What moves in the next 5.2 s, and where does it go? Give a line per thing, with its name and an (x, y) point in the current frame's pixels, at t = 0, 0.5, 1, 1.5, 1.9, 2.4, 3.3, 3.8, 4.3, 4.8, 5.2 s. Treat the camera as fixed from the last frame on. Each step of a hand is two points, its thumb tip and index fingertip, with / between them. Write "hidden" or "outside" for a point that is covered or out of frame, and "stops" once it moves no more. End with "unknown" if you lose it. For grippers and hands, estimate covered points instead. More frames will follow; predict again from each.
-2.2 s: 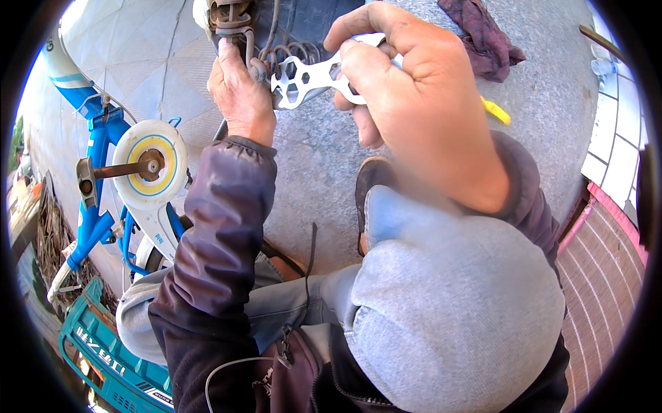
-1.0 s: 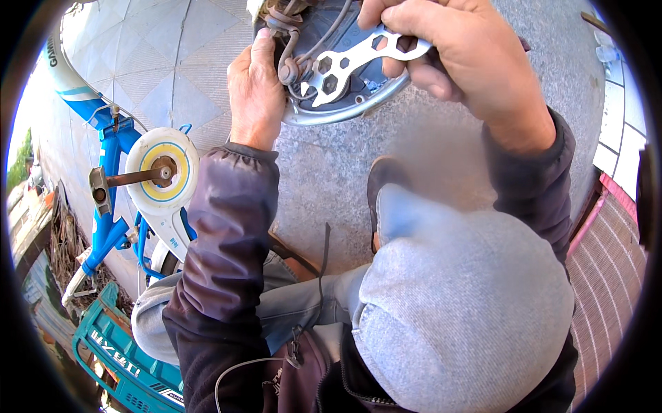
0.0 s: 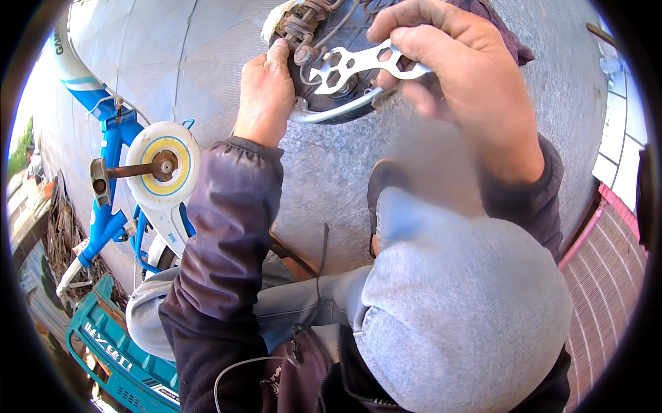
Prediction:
black bicycle saddle with springs: (343, 43) (342, 40) (345, 39) (339, 36) (353, 30) (350, 31) (352, 38) (344, 36) (378, 56) (416, 76) (420, 87)
silver multi-hole flat wrench: (367, 60) (358, 57) (359, 56) (351, 62) (371, 50) (374, 43) (382, 54) (379, 46) (424, 60) (457, 63) (459, 73)
left hand: (286, 40)/(306, 52) (285, 45)/(303, 56) (290, 51)/(305, 61) (288, 58)/(306, 69) (295, 49)/(321, 55) (292, 49)/(325, 57) (296, 52)/(312, 71) (307, 55)/(320, 54) (355, 94)/(356, 75) (389, 109)/(397, 108) (390, 117)/(394, 116)
right hand: (405, 35)/(382, 42) (402, 38)/(373, 38) (399, 42)/(375, 41) (384, 50)/(364, 51) (422, 26)/(390, 24) outside/(392, 2) (428, 11)/(402, 10) outside (463, 22)/(437, 26) (501, 21)/(470, 27) (497, 32)/(471, 40)

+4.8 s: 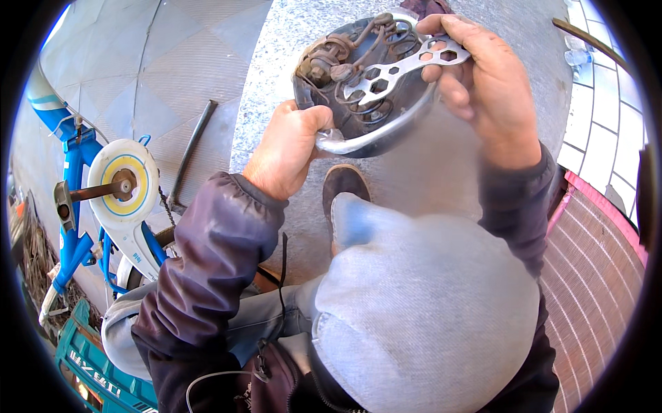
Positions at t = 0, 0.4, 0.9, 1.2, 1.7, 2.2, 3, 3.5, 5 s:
black bicycle saddle with springs: (364, 81) (369, 92) (370, 100) (368, 100) (360, 88) (359, 81) (370, 86) (374, 93) (366, 93)
silver multi-hole flat wrench: (407, 65) (409, 75) (404, 82) (393, 86) (383, 59) (385, 58) (401, 75) (407, 82) (400, 76)
left hand: (336, 117)/(344, 115) (338, 124)/(343, 123) (332, 133)/(340, 129) (334, 133)/(340, 130) (322, 126)/(325, 113) (315, 125)/(319, 101) (327, 121)/(336, 99) (331, 125)/(341, 106) (321, 125)/(332, 107)
right hand: (455, 20)/(421, 27) (451, 31)/(422, 41) (442, 30)/(427, 35) (424, 46)/(420, 49) (428, 56)/(413, 41) (433, 67)/(420, 39) (449, 73)/(435, 59) (448, 79)/(440, 65) (429, 95)/(415, 112)

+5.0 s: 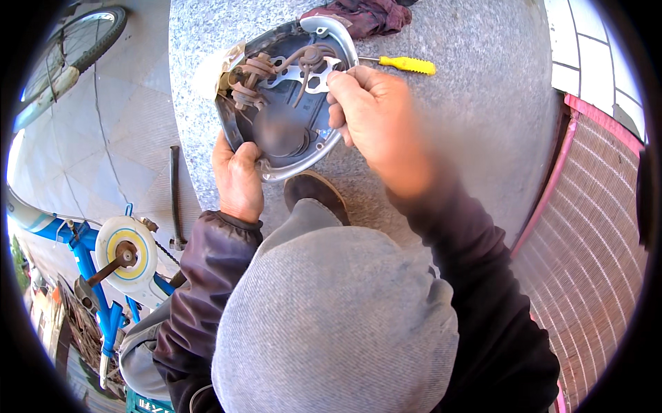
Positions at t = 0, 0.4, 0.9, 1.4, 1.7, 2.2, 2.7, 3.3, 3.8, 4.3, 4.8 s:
black bicycle saddle with springs: (287, 95) (277, 89) (261, 77) (263, 79) (264, 80) (264, 82) (266, 84) (265, 86) (258, 82) stops
silver multi-hole flat wrench: (295, 72) (294, 69) (282, 82) (336, 53) (333, 106) (321, 104) (320, 96) (316, 104) (314, 101) (292, 126) (301, 133)
left hand: (251, 149)/(257, 126) (244, 145)/(245, 121) (236, 136)/(236, 110) (234, 134)/(234, 110) (236, 131)/(237, 109) (238, 132)/(242, 113) (235, 131)/(241, 114) (235, 128)/(237, 117) (232, 127)/(235, 114) (232, 125)/(235, 112) (229, 125)/(231, 109)
right hand: (336, 78)/(331, 103) (325, 78)/(331, 99) (309, 113)/(317, 126) (401, 70)/(379, 73) (413, 93)/(388, 96) (384, 89)/(363, 91) (370, 66)/(357, 75) (367, 76)/(353, 92) (370, 80)/(351, 88) (334, 113)/(323, 117) (320, 141)/(312, 152)

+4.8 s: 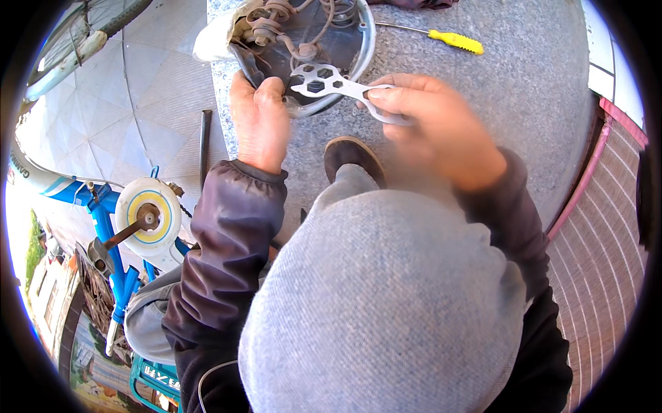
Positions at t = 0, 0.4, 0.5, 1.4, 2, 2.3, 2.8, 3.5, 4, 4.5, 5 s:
black bicycle saddle with springs: (302, 41) (301, 42) (301, 42) (300, 42) (288, 28) (285, 29) (295, 31) (298, 31) (295, 35) (335, 54) (310, 42)
silver multi-hole flat wrench: (354, 90) (360, 79) (359, 79) (335, 80) (314, 73) (314, 71) (334, 64) (354, 58) (344, 55) (398, 57) (389, 65)
left hand: (272, 83)/(274, 67) (273, 81)/(269, 72) (274, 81)/(270, 72) (275, 78)/(282, 75) (266, 80)/(281, 72) (263, 76)/(278, 80) (273, 76)/(281, 74) (273, 77)/(289, 72) (270, 82)/(280, 69) (293, 92)/(301, 77) (276, 85)/(283, 81)
right hand: (374, 98)/(364, 110) (390, 81)/(374, 87) (389, 82)/(373, 86) (355, 93)/(336, 96) (326, 95)/(320, 90) (327, 90)/(325, 89) (350, 71)/(337, 82) (379, 57)/(357, 75) (393, 40)/(370, 49) (437, 39)/(420, 41) (426, 66)/(403, 60)

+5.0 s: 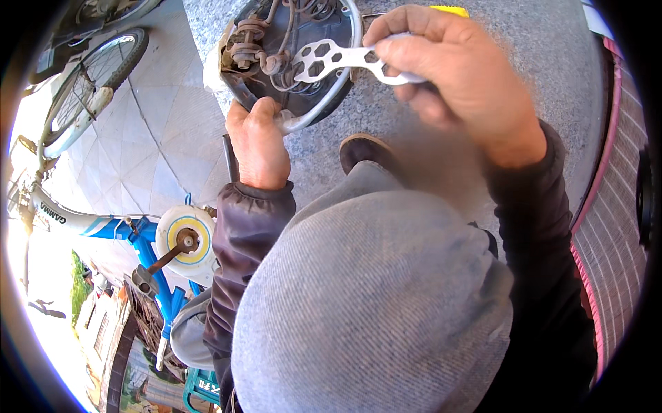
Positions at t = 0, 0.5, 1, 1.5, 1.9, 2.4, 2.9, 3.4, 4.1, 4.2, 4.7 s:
black bicycle saddle with springs: (292, 54) (285, 51) (274, 46) (258, 44) (262, 39) (268, 35) (263, 30) (239, 26) (215, 27) stops
silver multi-hole flat wrench: (354, 58) (337, 86) (322, 92) (310, 105) (303, 96) (290, 82) (271, 112) (250, 116) stops
left hand: (272, 102)/(278, 96) (265, 96)/(272, 88) (256, 101)/(256, 74) (249, 103)/(235, 70) (250, 100)/(240, 65) (253, 94)/(249, 58) (254, 87)/(250, 55) (254, 90)/(240, 57) (222, 88)/(201, 62) (204, 90)/(199, 70) (219, 90)/(192, 67)
right hand: (388, 48)/(370, 48) (375, 86)/(347, 84) (359, 88)/(325, 79) (357, 123)/(327, 82) (335, 119)/(309, 91) (306, 129)/(304, 98) (296, 189)/(281, 104) (290, 186)/(255, 108) (303, 168)/(255, 95) (304, 169)/(257, 96) (307, 174)/(255, 101)

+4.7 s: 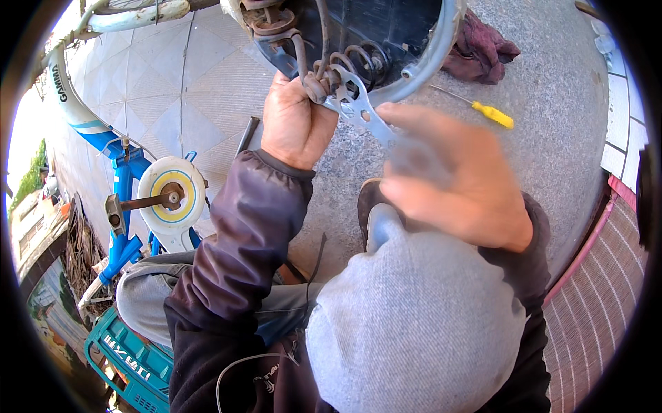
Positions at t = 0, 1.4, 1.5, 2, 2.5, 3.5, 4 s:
black bicycle saddle with springs: (355, 29) (318, 15) (320, 15) (327, 12) (324, 17) (356, 33) (349, 41)
silver multi-hole flat wrench: (379, 128) (347, 121) (346, 121) (364, 119) (376, 119) (415, 110) (412, 101)
left hand: (320, 81)/(311, 46) (258, 53)/(261, 47) (259, 54)/(261, 44) (276, 52)/(276, 41) (284, 59)/(279, 36) (306, 72)/(310, 46) (297, 73)/(299, 45)
right hand: (398, 195)/(382, 118) (363, 176)/(351, 112) (365, 172)/(352, 112) (379, 146)/(364, 105) (396, 141)/(374, 109) (439, 117)/(414, 99) (434, 105)/(431, 86)

